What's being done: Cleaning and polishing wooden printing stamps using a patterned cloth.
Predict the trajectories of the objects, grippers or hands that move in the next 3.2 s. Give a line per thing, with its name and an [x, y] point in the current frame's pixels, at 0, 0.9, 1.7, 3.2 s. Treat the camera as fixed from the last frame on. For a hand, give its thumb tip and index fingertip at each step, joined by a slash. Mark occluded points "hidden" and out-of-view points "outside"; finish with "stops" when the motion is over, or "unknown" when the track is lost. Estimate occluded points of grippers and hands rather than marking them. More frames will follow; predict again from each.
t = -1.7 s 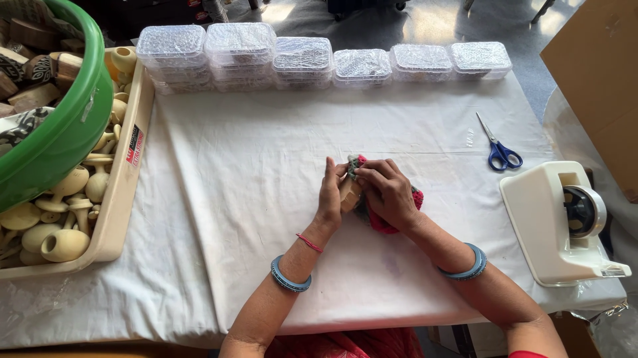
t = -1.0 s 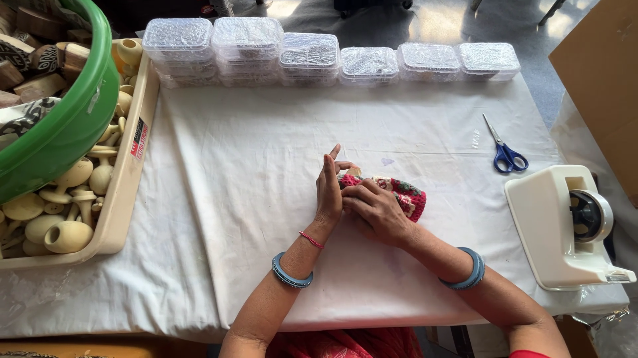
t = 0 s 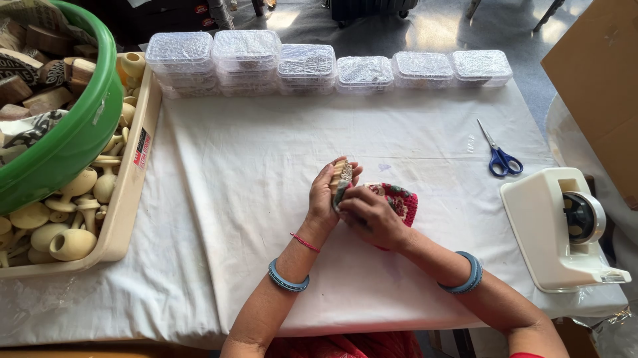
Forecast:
red and green patterned cloth: [391, 203] [386, 212] [362, 232] [362, 237]
oval carved wooden stamp: [341, 177] [346, 191] [349, 196] [440, 165]
left hand: [328, 166]/[344, 156] [343, 170]/[361, 168] [329, 162]/[352, 160] [317, 153]/[318, 147]
right hand: [344, 212]/[342, 202] [357, 194]/[357, 187] [361, 204]/[346, 181] [347, 231]/[348, 223]

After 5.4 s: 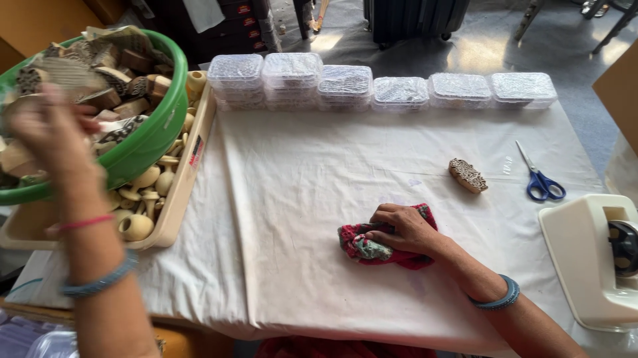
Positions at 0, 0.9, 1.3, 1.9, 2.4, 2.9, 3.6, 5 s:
red and green patterned cloth: [384, 245] [413, 205] [398, 216] [374, 215] [365, 212] [378, 209] [385, 199] [369, 206]
small curved carved wooden stamp: [64, 78] [379, 202] [367, 201] [358, 214] [354, 209] [366, 206] [368, 205] [359, 205]
left hand: [51, 95]/[75, 105] [370, 197]/[372, 192] [374, 204]/[375, 195] [357, 192]/[370, 190] [348, 186]/[359, 186] [360, 176]/[371, 182] [357, 175]/[374, 186] [347, 174]/[368, 183]
right hand: [369, 236]/[374, 227] [418, 195]/[415, 173] [390, 211]/[391, 195] [368, 219]/[366, 200] [360, 216]/[359, 201] [377, 213]/[375, 198] [380, 205]/[381, 191] [366, 219]/[368, 206]

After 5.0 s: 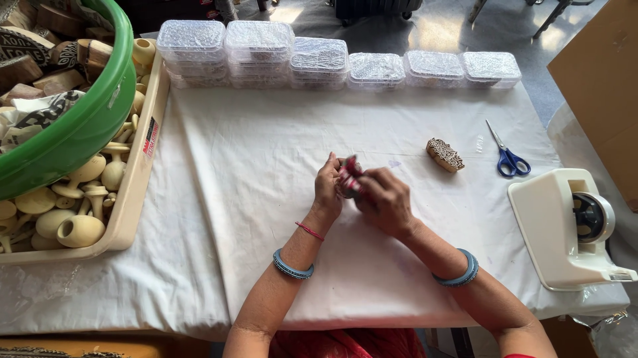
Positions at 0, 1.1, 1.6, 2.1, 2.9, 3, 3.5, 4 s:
red and green patterned cloth: [356, 185] [362, 180] [361, 180] [344, 198] [366, 174] [356, 181] [360, 176] [362, 175]
small curved carved wooden stamp: [342, 185] [347, 187] [346, 189] [351, 176] [347, 188] stops
right hand: [353, 198]/[355, 184] [358, 194]/[362, 175] [355, 193]/[360, 177] [343, 209]/[344, 195] [362, 184]/[367, 165] [357, 193]/[361, 175] [359, 189]/[364, 172] [361, 189]/[363, 170]

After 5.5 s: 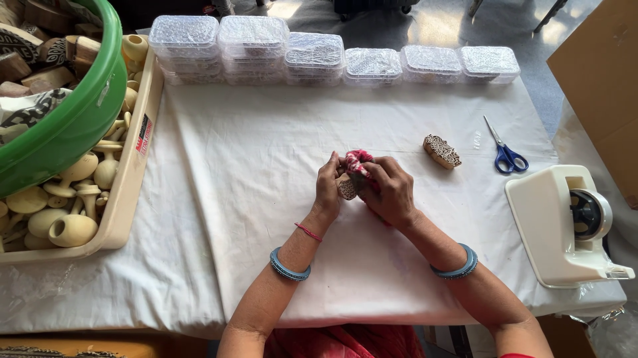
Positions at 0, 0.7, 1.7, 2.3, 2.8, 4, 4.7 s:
red and green patterned cloth: [361, 173] [373, 184] [370, 197] [355, 194] [373, 195] [366, 197] [365, 201]
small curved carved wooden stamp: [345, 185] [347, 179] [343, 175] [342, 167] [341, 174] [335, 176] [340, 179]
left hand: [331, 153]/[350, 162] [329, 152]/[349, 161] [322, 151]/[339, 158] [321, 150]/[343, 164] [315, 149]/[342, 160] [313, 149]/[336, 157] [330, 152]/[338, 157]
right hand: [358, 188]/[362, 168] [370, 173]/[373, 157] [356, 182]/[363, 178] [347, 193]/[350, 174] [366, 175]/[364, 171] [356, 178]/[354, 172] [352, 183]/[353, 175]

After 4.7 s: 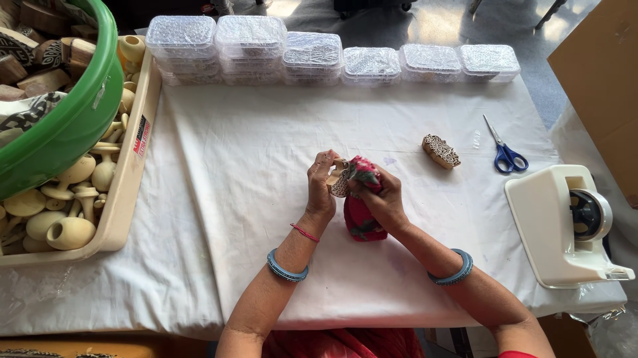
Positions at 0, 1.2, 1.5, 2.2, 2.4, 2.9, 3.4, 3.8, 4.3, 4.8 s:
red and green patterned cloth: [363, 202] [359, 195] [362, 203] [364, 200] [368, 191] [360, 195] [370, 185] [355, 185] [350, 180] [368, 177]
small curved carved wooden stamp: [338, 180] [340, 179] [338, 176] [345, 170] [348, 168] [349, 164] [346, 171] [346, 169] [346, 165] [347, 162]
left hand: [329, 152]/[336, 158] [327, 152]/[350, 163] [321, 148]/[344, 157] [341, 154]/[347, 164] [335, 151]/[348, 151] [340, 155]/[361, 153] [337, 155]/[354, 149] [342, 158]/[358, 152] [334, 154]/[347, 147] [343, 156]/[343, 149]
right hand: [350, 184]/[351, 176] [357, 182]/[354, 169] [353, 194]/[354, 180] [355, 189]/[362, 174] [366, 173]/[368, 166] [365, 184]/[360, 164] [368, 183]/[366, 162] [358, 185]/[351, 168] [349, 196]/[347, 167] [366, 178]/[371, 156]

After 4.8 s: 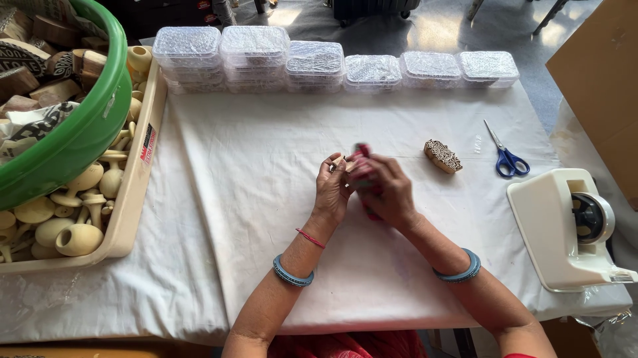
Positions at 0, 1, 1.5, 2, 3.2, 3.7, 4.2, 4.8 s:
red and green patterned cloth: [366, 181] [377, 181] [375, 181] [376, 177] [378, 172] [384, 182] [370, 180] [378, 183]
small curved carved wooden stamp: [344, 166] [361, 158] [361, 162] [364, 165] [349, 154] [375, 162] [354, 167] [341, 153]
left hand: [340, 161]/[340, 154] [352, 165]/[354, 163] [354, 167]/[367, 175] [354, 164]/[365, 178] [340, 159]/[348, 161] [367, 170]/[372, 176] [348, 160]/[356, 173] [333, 152]/[337, 154]
right hand: [364, 183]/[368, 160] [370, 166]/[378, 156] [371, 169]/[375, 151] [373, 162]/[379, 155] [372, 164]/[380, 147] [382, 154]/[387, 156] [365, 172]/[360, 150] [366, 167]/[371, 157]

